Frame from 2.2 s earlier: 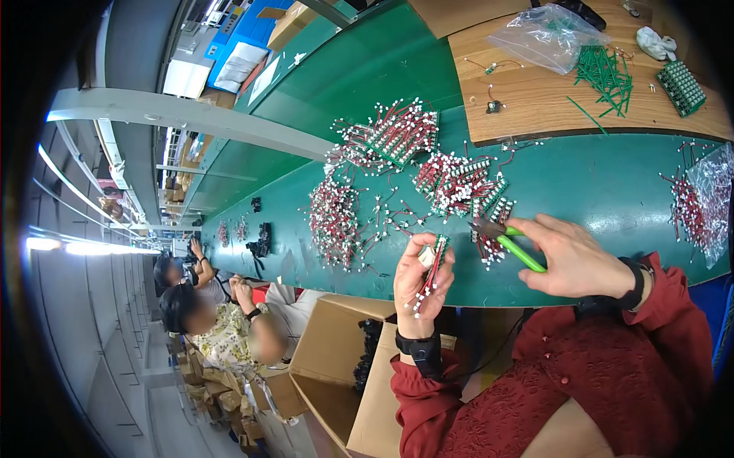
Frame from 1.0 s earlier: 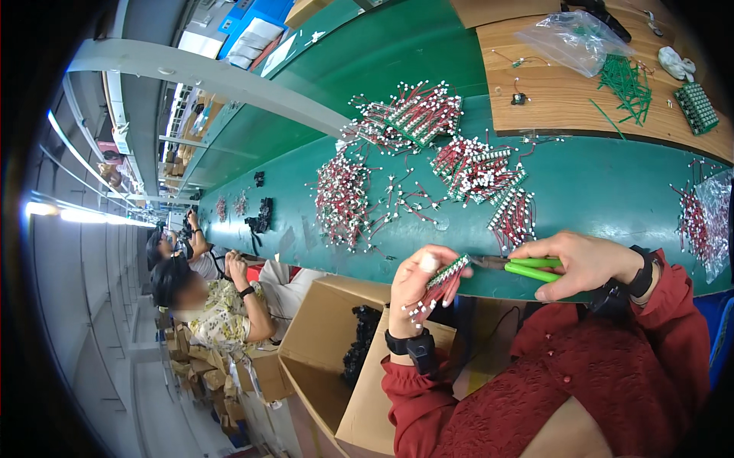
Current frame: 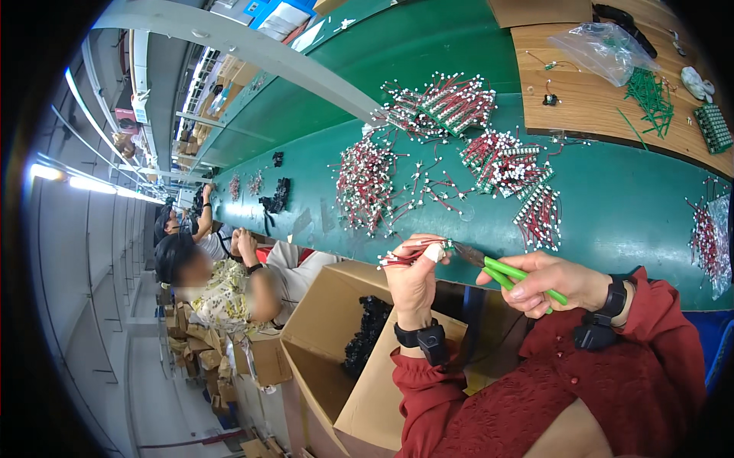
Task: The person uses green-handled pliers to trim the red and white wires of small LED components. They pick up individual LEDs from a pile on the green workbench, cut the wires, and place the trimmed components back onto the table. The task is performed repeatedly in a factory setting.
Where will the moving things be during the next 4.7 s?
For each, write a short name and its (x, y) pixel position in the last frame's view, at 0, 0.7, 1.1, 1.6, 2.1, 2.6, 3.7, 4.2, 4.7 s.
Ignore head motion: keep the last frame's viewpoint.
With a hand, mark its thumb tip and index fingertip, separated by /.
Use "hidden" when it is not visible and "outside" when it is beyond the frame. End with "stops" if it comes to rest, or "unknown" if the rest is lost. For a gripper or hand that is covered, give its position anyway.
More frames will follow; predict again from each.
green-handled cutting pliers: (498, 269) (566, 251) (497, 261) (493, 258) (502, 256) (486, 258) (489, 263) (489, 259) (490, 268)
LED board strip with red wires: (420, 252) (399, 273) (420, 238) (428, 252) (405, 258) (420, 253) (420, 256) (422, 251) (421, 261)
left hand: (435, 251)/(435, 242) (427, 272)/(425, 264) (432, 243)/(419, 219) (449, 251)/(440, 240) (426, 256)/(420, 248) (439, 252)/(432, 243) (441, 255)/(433, 247) (436, 250)/(429, 239) (443, 256)/(437, 248)
right hand: (513, 297)/(485, 284) (573, 301)/(524, 269) (499, 272)/(479, 270) (504, 298)/(494, 248) (512, 292)/(482, 268) (495, 302)/(488, 252) (502, 301)/(490, 253) (488, 290)/(479, 260) (506, 305)/(493, 257)

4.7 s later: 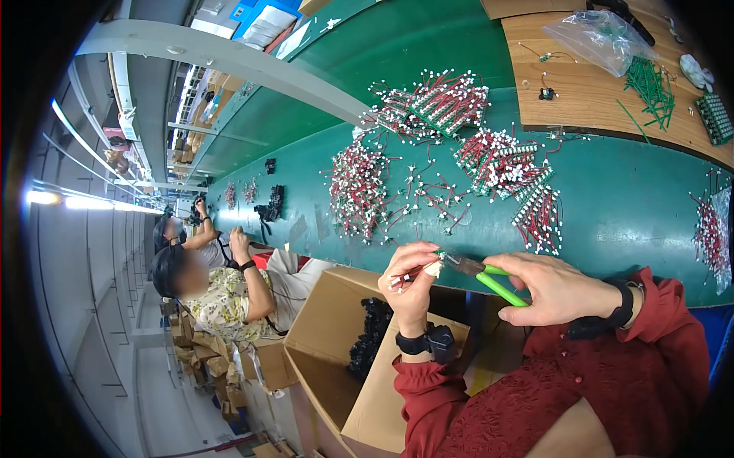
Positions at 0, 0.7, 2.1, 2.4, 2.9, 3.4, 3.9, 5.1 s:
green-handled cutting pliers: (489, 275) (486, 272) (497, 289) (497, 267) (495, 280) (490, 272) (496, 280) (578, 228)
LED board strip with red wires: (417, 270) (418, 263) (421, 273) (428, 257) (427, 270) (431, 261) (434, 272) hidden
left hand: (439, 263)/(433, 256) (439, 259)/(431, 248) (432, 268)/(426, 261) (437, 258)/(430, 246) (440, 269)/(433, 261) (443, 258)/(437, 249) (443, 269)/(437, 263) (505, 216)/(500, 205)
right hand: (507, 313)/(491, 263) (499, 311)/(488, 267) (514, 314)/(481, 291) (496, 299)/(477, 267) (509, 316)/(487, 283) (500, 316)/(489, 266) (510, 319)/(491, 283) (589, 227)/(566, 241)

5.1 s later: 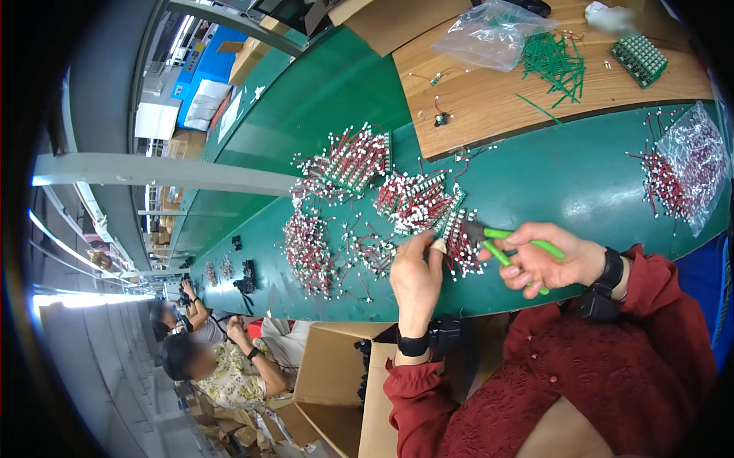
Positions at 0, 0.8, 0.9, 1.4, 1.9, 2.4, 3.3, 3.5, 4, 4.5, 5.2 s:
green-handled cutting pliers: (500, 240) (503, 253) (512, 268) (496, 274) (499, 278) (469, 268) (426, 294) (439, 288) (456, 315) (438, 302) (574, 205)
LED board strip with red wires: (454, 237) (409, 281) (409, 286) (413, 294) (415, 300) (401, 307) (345, 291) (366, 298) (331, 330) (302, 439) (332, 414)
left hand: (436, 245)/(429, 237) (400, 289)/(402, 274) (398, 292)/(401, 278) (401, 290)/(402, 286) (399, 293)/(401, 285) (417, 294)/(396, 268) (356, 262)/(341, 254) (363, 270)/(349, 257) (347, 284)/(326, 277) (301, 388)/(294, 362) (300, 383)/(281, 339)
right hand: (510, 237)/(492, 256) (507, 271)/(490, 269) (509, 291)/(490, 274) (494, 321)/(481, 285) (507, 323)/(486, 288) (489, 321)/(465, 302) (424, 357)/(415, 313) (429, 353)/(420, 313) (443, 384)/(426, 343) (440, 369)/(414, 346) (588, 238)/(590, 205)

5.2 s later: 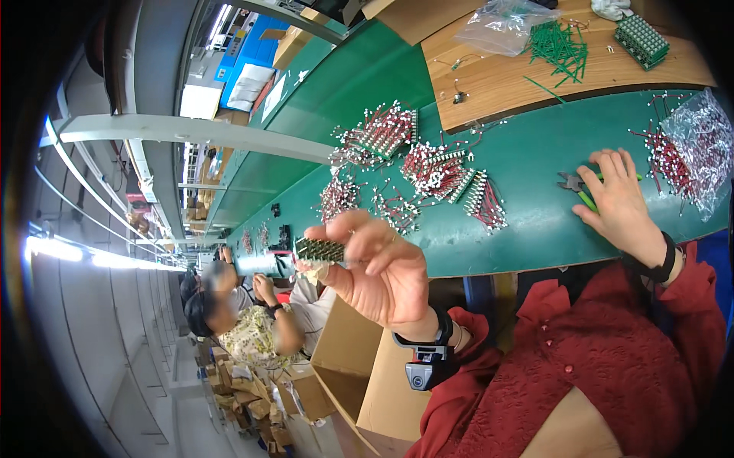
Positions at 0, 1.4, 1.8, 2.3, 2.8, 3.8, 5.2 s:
LED board strip with red wires: (319, 251) (412, 211) (401, 191) (389, 198) (417, 197) (500, 269) (566, 286)
left hand: (307, 277)/(300, 237) (421, 194)/(410, 181) (383, 220)/(385, 176) (362, 217)/(376, 176) (382, 199)/(410, 168) (510, 277)/(511, 261) (588, 297)/(565, 278)
right hand: (585, 207)/(583, 173) (496, 318)/(526, 301) (511, 327)/(528, 310) (508, 333)/(520, 321) (487, 299)/(482, 296) (548, 192)/(555, 173) (485, 417)/(496, 412)

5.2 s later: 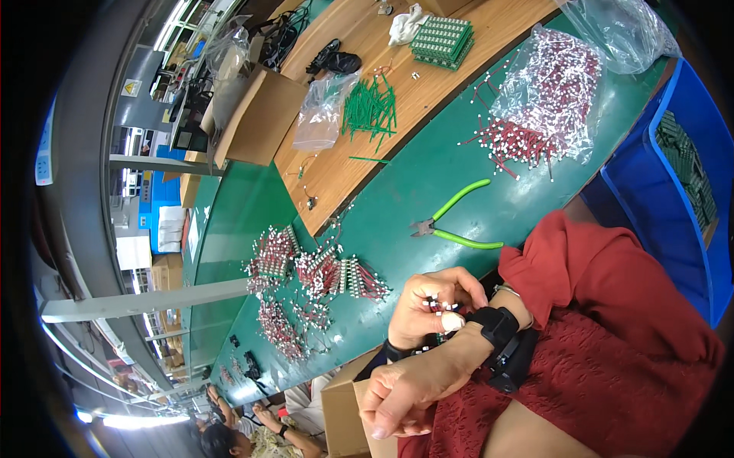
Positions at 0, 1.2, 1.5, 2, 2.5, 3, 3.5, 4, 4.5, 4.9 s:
green-handled cutting pliers: (450, 219) (450, 219) (450, 219) (450, 219) (450, 219) (450, 218) (416, 255) (352, 318) stops
LED board strip with red wires: (436, 325) (418, 329) (434, 331) (440, 299) (426, 295) (405, 329) (365, 345) (340, 351) (332, 353) (328, 356)
left hand: (458, 326)/(439, 316) (432, 332)/(423, 314) (470, 334)/(440, 312) (453, 298)/(439, 289) (438, 283)/(435, 294) (375, 324)/(400, 323) (366, 349)/(355, 342) (346, 339)/(335, 337) (337, 341)/(327, 339) (334, 344)/(323, 342)
right hand: (384, 449)/(404, 443) (413, 439)/(436, 430) (399, 424)/(425, 420) (426, 421)/(420, 399) (394, 402)/(410, 390) (493, 240)/(458, 201) (448, 245)/(424, 257) (373, 325)/(361, 317) (379, 338)/(357, 316) (381, 334)/(354, 315)

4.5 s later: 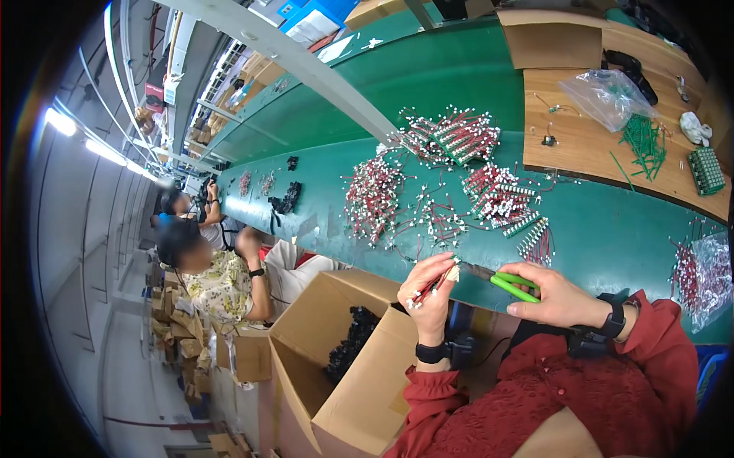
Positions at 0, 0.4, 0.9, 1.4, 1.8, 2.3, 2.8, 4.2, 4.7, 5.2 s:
green-handled cutting pliers: (505, 281) (506, 276) (503, 283) (493, 289) (502, 287) (490, 279) (490, 278) (486, 281) (475, 275) (478, 260)
LED board strip with red wires: (437, 279) (431, 278) (430, 284) (421, 282) (429, 283) (424, 264) (429, 263) (424, 271) (422, 261) (419, 260)
left hand: (454, 273)/(449, 262) (448, 272)/(443, 262) (450, 280)/(447, 270) (446, 283)/(440, 264) (450, 278)/(449, 268) (435, 264)/(433, 252) (446, 264)/(441, 252) (441, 269)/(433, 260) (437, 261)/(431, 250) (431, 259)/(427, 250)
right hand: (512, 312)/(502, 271) (513, 309)/(503, 268) (515, 309)/(499, 277) (505, 313)/(490, 285) (513, 311)/(498, 288) (491, 289)/(480, 295) (499, 309)/(494, 270) (491, 311)/(484, 280) (481, 304)/(482, 265) (476, 283)/(464, 276)

